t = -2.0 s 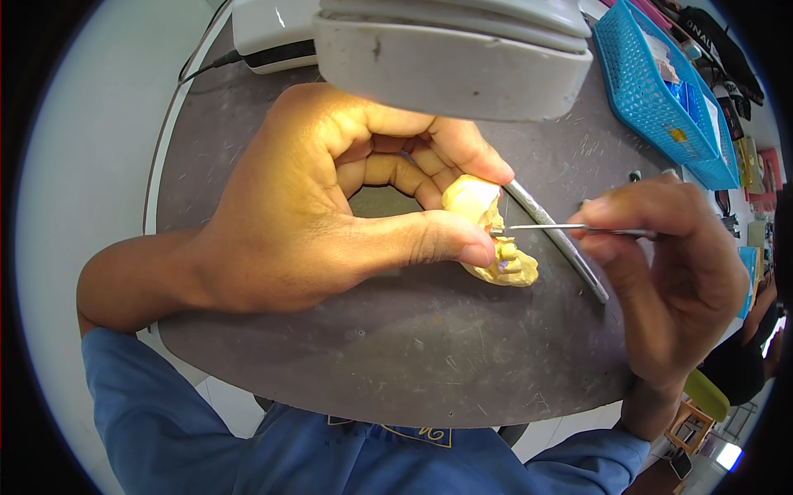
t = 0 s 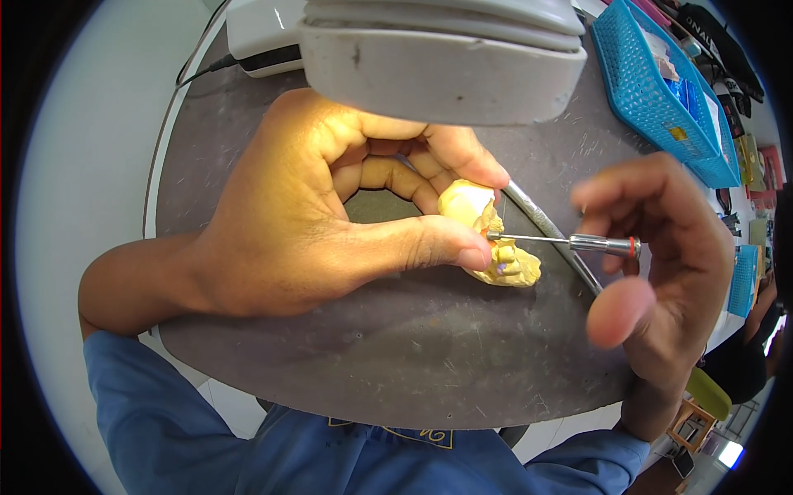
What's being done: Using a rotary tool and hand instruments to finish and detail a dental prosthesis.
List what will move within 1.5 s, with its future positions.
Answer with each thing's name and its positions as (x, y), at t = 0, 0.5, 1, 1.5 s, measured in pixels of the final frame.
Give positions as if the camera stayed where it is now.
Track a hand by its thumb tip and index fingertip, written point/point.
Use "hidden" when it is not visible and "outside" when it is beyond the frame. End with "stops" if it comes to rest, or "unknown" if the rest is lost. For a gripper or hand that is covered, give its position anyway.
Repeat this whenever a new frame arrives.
yellow dental model: hidden (484, 240) (475, 242) (454, 225)
small metal screwdriver with red cap: (570, 241) (578, 170) (565, 140) (565, 140)
right hand: (572, 255)/(596, 221) (590, 187)/(605, 167) (475, 306)/(522, 239) (490, 279)/(509, 265)

